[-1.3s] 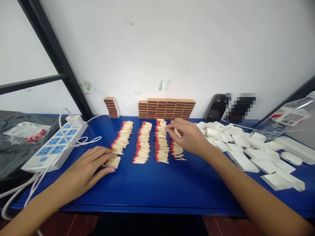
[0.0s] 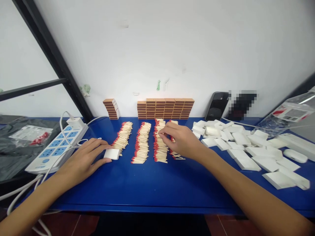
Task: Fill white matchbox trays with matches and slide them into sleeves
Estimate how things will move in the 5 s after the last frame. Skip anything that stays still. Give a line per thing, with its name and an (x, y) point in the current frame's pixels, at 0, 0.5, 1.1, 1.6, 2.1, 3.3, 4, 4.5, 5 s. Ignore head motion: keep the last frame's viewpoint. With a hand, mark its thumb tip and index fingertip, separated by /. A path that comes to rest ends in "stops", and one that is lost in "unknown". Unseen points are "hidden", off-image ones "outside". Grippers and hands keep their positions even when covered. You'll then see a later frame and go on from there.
white matchbox tray: (112, 154) (108, 152) (101, 169) (107, 170) (118, 165) hidden hidden hidden hidden
small stack of brown matchboxes: (111, 108) (111, 108) (111, 108) (111, 108) (111, 108) (111, 108) (111, 104) (109, 103) (119, 177)
left hand: (111, 159)/(112, 149) (106, 158)/(109, 147) (97, 179)/(105, 163) (104, 181)/(110, 164) (110, 162)/(123, 174) (109, 105)/(104, 98) (113, 111)/(112, 96) (115, 110)/(108, 93) (111, 191)/(135, 154)
right hand: (162, 134)/(161, 138) (163, 134)/(162, 138) (162, 136)/(160, 139) (162, 136)/(160, 139) (150, 150)/(145, 144) (232, 117)/(231, 117) (222, 114)/(224, 118) (221, 113)/(222, 117) (217, 115)/(217, 117)

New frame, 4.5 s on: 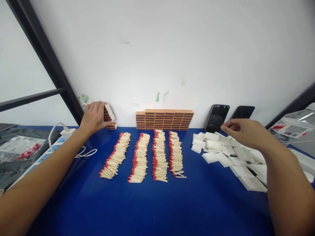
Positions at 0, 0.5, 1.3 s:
small stack of brown matchboxes: (107, 113) (113, 202) (113, 206)
left hand: (114, 120)/(107, 103) (103, 221)/(133, 174) (113, 141)/(117, 129)
right hand: (222, 127)/(223, 131) (218, 128)/(218, 130) (215, 129)/(217, 132)

